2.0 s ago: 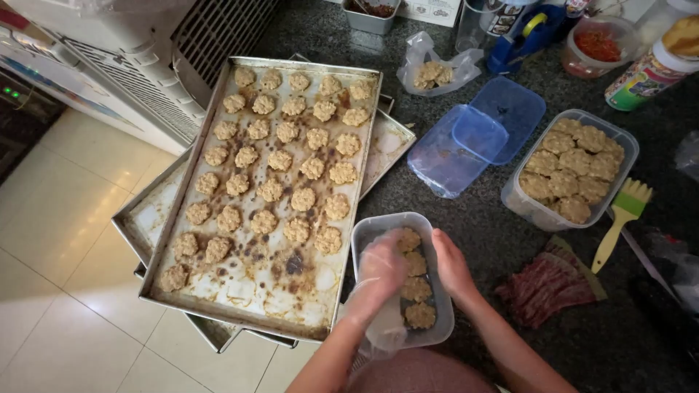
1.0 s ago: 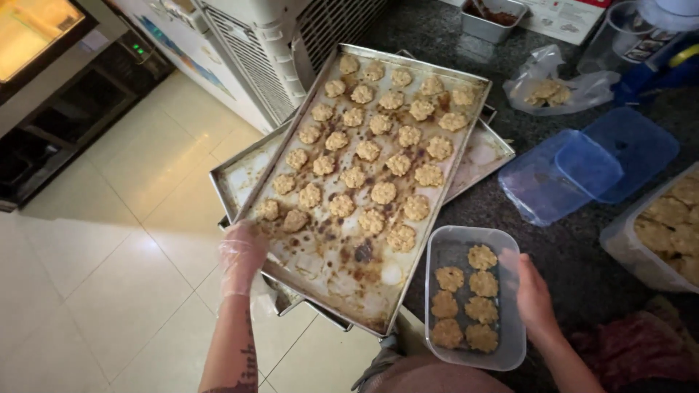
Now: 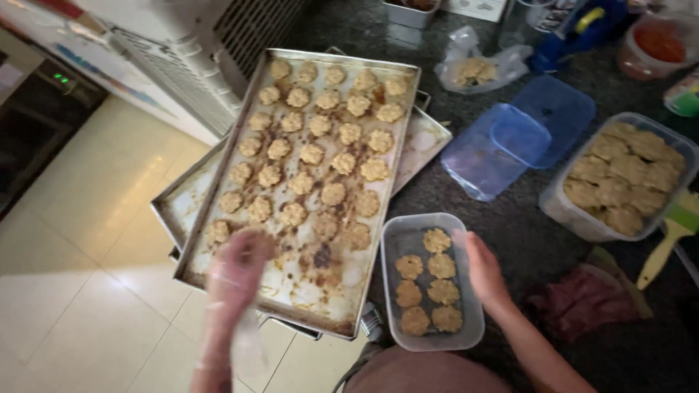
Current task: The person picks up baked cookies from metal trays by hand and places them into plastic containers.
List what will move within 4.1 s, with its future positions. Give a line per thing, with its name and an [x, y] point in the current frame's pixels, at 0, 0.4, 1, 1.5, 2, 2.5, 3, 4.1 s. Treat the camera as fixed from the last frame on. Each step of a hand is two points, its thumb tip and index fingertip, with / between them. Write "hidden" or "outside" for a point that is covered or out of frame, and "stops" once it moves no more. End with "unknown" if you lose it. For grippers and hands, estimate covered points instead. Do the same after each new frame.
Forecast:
flower-shaped cookie: [249, 251] [318, 245] [407, 238] stops
flower-shaped cookie: [357, 236] [357, 236] [357, 236] [357, 236] [357, 236] [353, 235] [349, 234] [454, 318]
left hand: [267, 245]/[264, 235] [420, 249]/[422, 246] [433, 257]/[429, 251] [425, 290]/[425, 256] [333, 230]/[338, 224] [366, 245]/[364, 236] [348, 253]/[359, 245] [444, 308]/[451, 305]

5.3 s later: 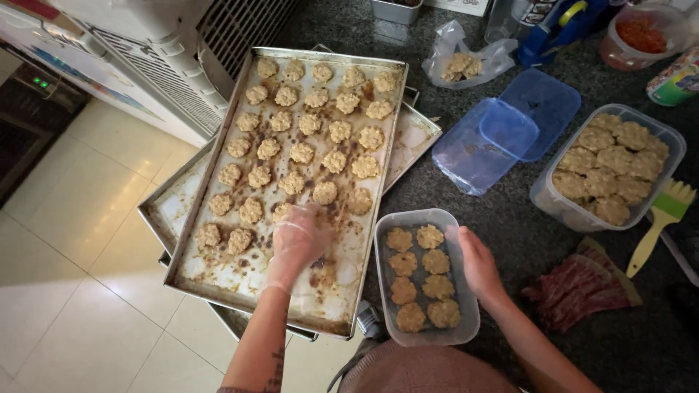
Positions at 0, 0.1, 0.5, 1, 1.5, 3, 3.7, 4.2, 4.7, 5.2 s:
flower-shaped cookie: hidden hidden [325, 224] hidden hidden [411, 320] stops
flower-shaped cookie: [283, 213] [283, 213] [283, 213] [283, 213] [283, 213] [288, 218] [447, 289] [440, 288] stops
left hand: [329, 234]/[321, 223] [331, 235]/[322, 227] [342, 238]/[337, 223] [430, 314]/[432, 308] [419, 327]/[411, 311] [299, 224]/[297, 220] [449, 292]/[449, 280] [431, 269]/[434, 263] [227, 235]/[225, 231] [253, 240]/[247, 238]

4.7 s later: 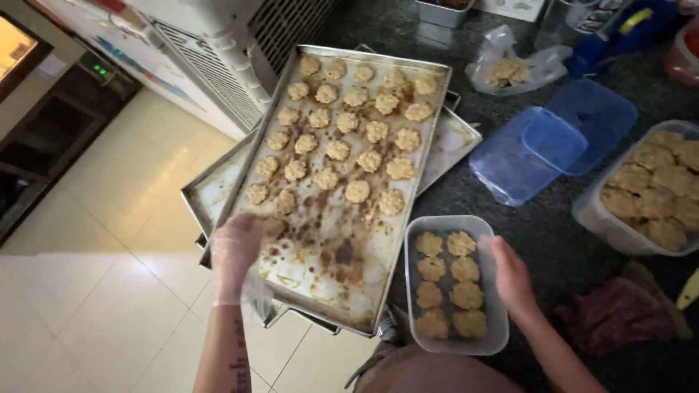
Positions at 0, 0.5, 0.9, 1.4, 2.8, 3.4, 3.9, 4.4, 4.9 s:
flower-shaped cookie: [273, 227] [273, 226] [271, 227] hidden hidden hidden [429, 296] stops
left hand: [260, 221]/[258, 218] [283, 229]/[277, 226] [284, 230]/[282, 227] [438, 285]/[448, 276] [435, 284]/[432, 286] [427, 292]/[430, 285] [288, 206]/[292, 193] [252, 219]/[249, 221] [253, 220]/[248, 216]

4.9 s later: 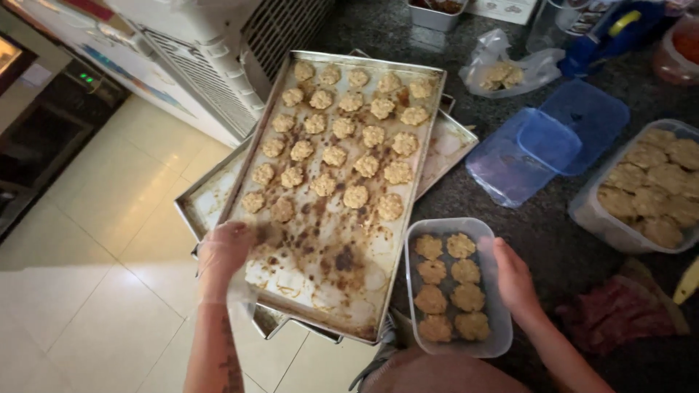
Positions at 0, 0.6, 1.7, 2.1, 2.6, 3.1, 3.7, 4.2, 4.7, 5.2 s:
flower-shaped cookie: [242, 234] [464, 269] stops
flower-shaped cookie: [283, 209] [283, 209] hidden hidden [285, 208] [439, 266] hidden hidden [426, 273] [426, 273]
left hand: [250, 231]/[244, 227] [470, 266]/[469, 253] [311, 202]/[310, 199] [279, 209]/[289, 216] [297, 211]/[294, 209] [426, 269]/[454, 255] [435, 266]/[432, 268] [432, 263]/[429, 262] [358, 208]/[370, 193] [253, 204]/[241, 197]

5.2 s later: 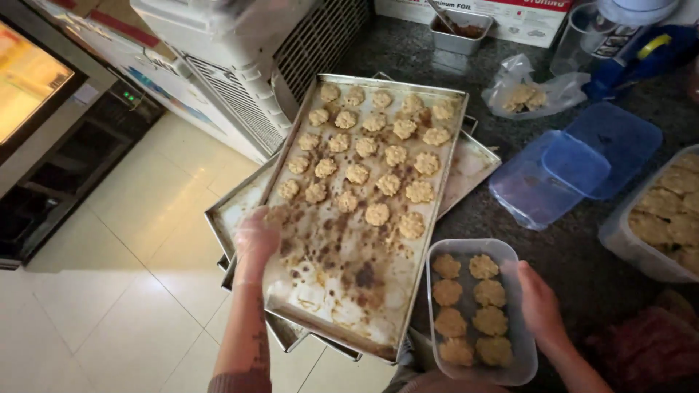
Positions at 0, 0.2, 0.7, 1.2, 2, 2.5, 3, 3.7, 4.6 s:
flower-shaped cookie: [278, 214] [280, 214] [284, 213] [308, 221] [485, 268] stops
left hand: [277, 216]/[266, 209] [279, 213]/[286, 213] [286, 212]/[281, 215] [318, 222]/[314, 215] [494, 266]/[489, 263] [466, 275]/[472, 264] [380, 214]/[379, 204] [388, 223]/[380, 205] [390, 227]/[390, 224]

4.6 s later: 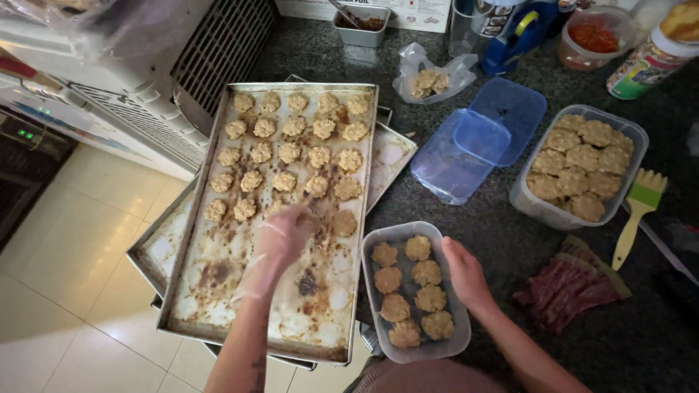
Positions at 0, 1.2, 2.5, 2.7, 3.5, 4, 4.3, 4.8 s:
flower-shaped cookie: [306, 219] hidden hidden hidden [385, 250] stops
flower-shaped cookie: [344, 223] [344, 223] [344, 223] [344, 223] [344, 217] [341, 226] [339, 231] [433, 306]
left hand: [319, 229]/[320, 226] [388, 255]/[388, 259] [394, 255]/[401, 260] [398, 253]/[399, 264] [346, 228]/[348, 230] [355, 227]/[348, 230] [350, 241]/[346, 226] [435, 322]/[437, 314]
right hand: [442, 241]/[435, 240] [442, 237]/[434, 240] [445, 236]/[437, 238] [443, 235]/[439, 238] [449, 245]/[448, 246] [444, 245]/[445, 243] [446, 242]/[447, 242] [449, 244]/[443, 247]

